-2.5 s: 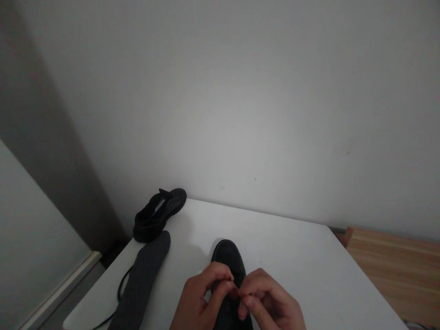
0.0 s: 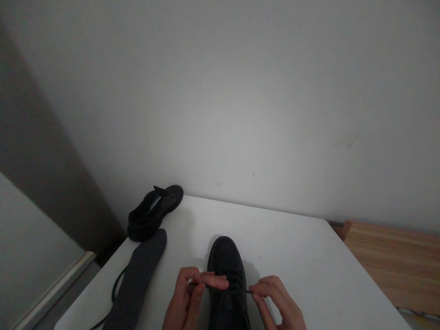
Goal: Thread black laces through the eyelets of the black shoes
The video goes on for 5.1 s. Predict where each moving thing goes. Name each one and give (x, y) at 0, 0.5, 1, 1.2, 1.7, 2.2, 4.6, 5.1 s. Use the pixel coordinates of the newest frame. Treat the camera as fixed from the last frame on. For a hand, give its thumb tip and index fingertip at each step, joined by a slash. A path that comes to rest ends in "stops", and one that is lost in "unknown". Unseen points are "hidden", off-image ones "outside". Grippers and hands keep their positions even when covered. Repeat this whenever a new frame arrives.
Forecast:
black shoe: (228, 286) (228, 286) (228, 286) (228, 286) (228, 286) (228, 286) (327, 251) (331, 247)
black shoelace: (236, 290) (243, 296) (237, 290) (238, 293) (236, 281) (235, 280) (328, 236) (330, 231)
right hand: (257, 295)/(251, 295) (248, 299)/(247, 303) (242, 298)/(237, 296) (252, 297)/(247, 300) (247, 294)/(239, 283) (237, 280)/(230, 286) (339, 273)/(343, 264) (333, 283)/(343, 266)

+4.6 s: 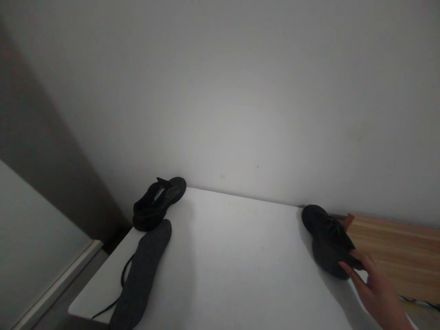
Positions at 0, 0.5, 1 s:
black shoe: (158, 203) (164, 198) (167, 197)
right hand: (342, 263)/(345, 255) (337, 273)/(348, 257) (333, 272)/(326, 269)

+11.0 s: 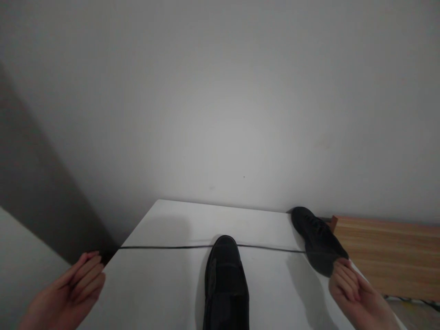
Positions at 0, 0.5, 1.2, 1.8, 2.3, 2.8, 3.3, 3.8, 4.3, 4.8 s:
black shoelace: (220, 246) (219, 236) (226, 235) (225, 235) (240, 239) (275, 245) (263, 234) (285, 227) (294, 237) (295, 245)
left hand: (89, 258)/(83, 267) (152, 246)/(152, 234) (206, 256)/(203, 255) (209, 261)/(211, 265) (198, 231)/(199, 235) (239, 276)/(238, 290) (227, 266)/(224, 253) (225, 267)/(230, 254) (221, 262)/(231, 253) (239, 270)/(245, 267)
right hand: (337, 268)/(356, 270) (286, 252)/(284, 244) (254, 267)/(254, 265) (247, 265)/(248, 267) (287, 254)/(285, 254) (231, 273)/(223, 243) (319, 211)/(317, 217) (372, 205)/(378, 207) (357, 215)/(356, 213) (256, 258)/(254, 265)

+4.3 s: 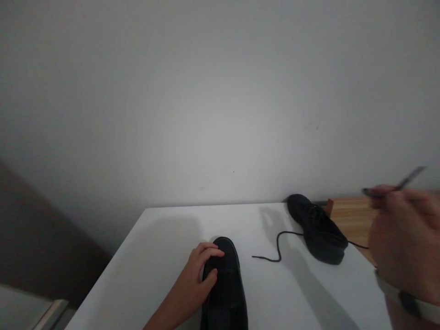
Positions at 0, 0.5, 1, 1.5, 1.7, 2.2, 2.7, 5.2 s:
black shoe: (225, 287) (231, 282) (231, 277) (231, 277) (230, 281) (230, 281) (225, 289) outside
black shoelace: (289, 233) (292, 238) (296, 237) (294, 239) (295, 240) (288, 249) (285, 250) (224, 323)
left hand: (214, 271)/(225, 258) (234, 276)/(241, 271) (233, 275)/(240, 269) (233, 270)/(238, 272) (226, 258)/(228, 264) (215, 270)/(211, 252) (200, 274)/(201, 264) (11, 269)/(2, 259)
right hand: (354, 202)/(354, 199) (251, 260)/(250, 266) (255, 259)/(252, 266) (245, 268)/(245, 270) (249, 265)/(246, 267) (223, 254)/(221, 256) (221, 264)/(217, 265) (303, 201)/(305, 194)

